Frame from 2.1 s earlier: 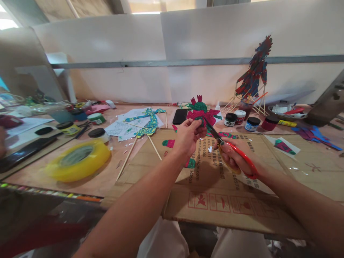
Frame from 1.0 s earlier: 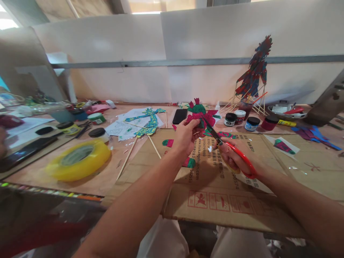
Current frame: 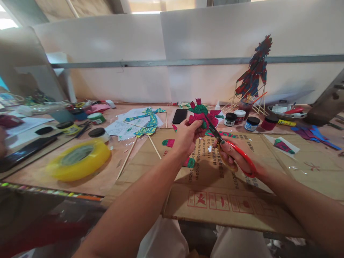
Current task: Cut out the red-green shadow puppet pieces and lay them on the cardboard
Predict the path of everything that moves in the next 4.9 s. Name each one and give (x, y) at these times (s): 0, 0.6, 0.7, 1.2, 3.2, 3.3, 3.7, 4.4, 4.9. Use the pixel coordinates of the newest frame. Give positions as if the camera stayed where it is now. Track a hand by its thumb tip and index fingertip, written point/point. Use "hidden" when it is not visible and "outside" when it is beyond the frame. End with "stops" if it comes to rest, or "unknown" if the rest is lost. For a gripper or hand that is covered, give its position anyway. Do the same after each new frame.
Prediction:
red-green puppet torso piece: (203, 117) (203, 117) (203, 117) (203, 118) (203, 127) (203, 128) (208, 131) (215, 133) (216, 132)
left hand: (206, 121)/(198, 123) (207, 124)/(198, 124) (206, 124)/(198, 124) (202, 120)/(195, 121) (203, 123)/(196, 122) (204, 124)/(197, 123) (210, 125)/(202, 127) (214, 129)/(207, 131) (216, 130)/(207, 132)
right hand: (215, 143)/(220, 150) (213, 145)/(223, 150) (214, 145)/(224, 150) (218, 143)/(223, 147) (216, 148)/(222, 150) (216, 147)/(224, 150) (219, 144)/(230, 156) (220, 147)/(231, 158) (219, 146)/(227, 154)

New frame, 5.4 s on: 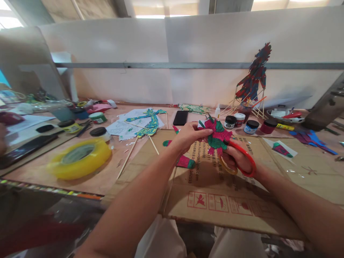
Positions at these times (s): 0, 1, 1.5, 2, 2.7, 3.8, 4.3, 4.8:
red-handled scissors: (230, 145) (240, 132) (234, 139) (232, 140) (230, 142) stops
red-green puppet torso piece: (217, 135) (207, 133) (216, 147) (219, 137) (201, 119) (203, 123) stops
left hand: (216, 132)/(206, 135) (212, 131)/(207, 130) (221, 148)/(218, 145) (221, 140)/(213, 136) (207, 122)/(200, 124) (209, 125)/(206, 126) stops
right hand: (218, 149)/(227, 156) (231, 133)/(230, 133) (220, 144)/(222, 136) unknown

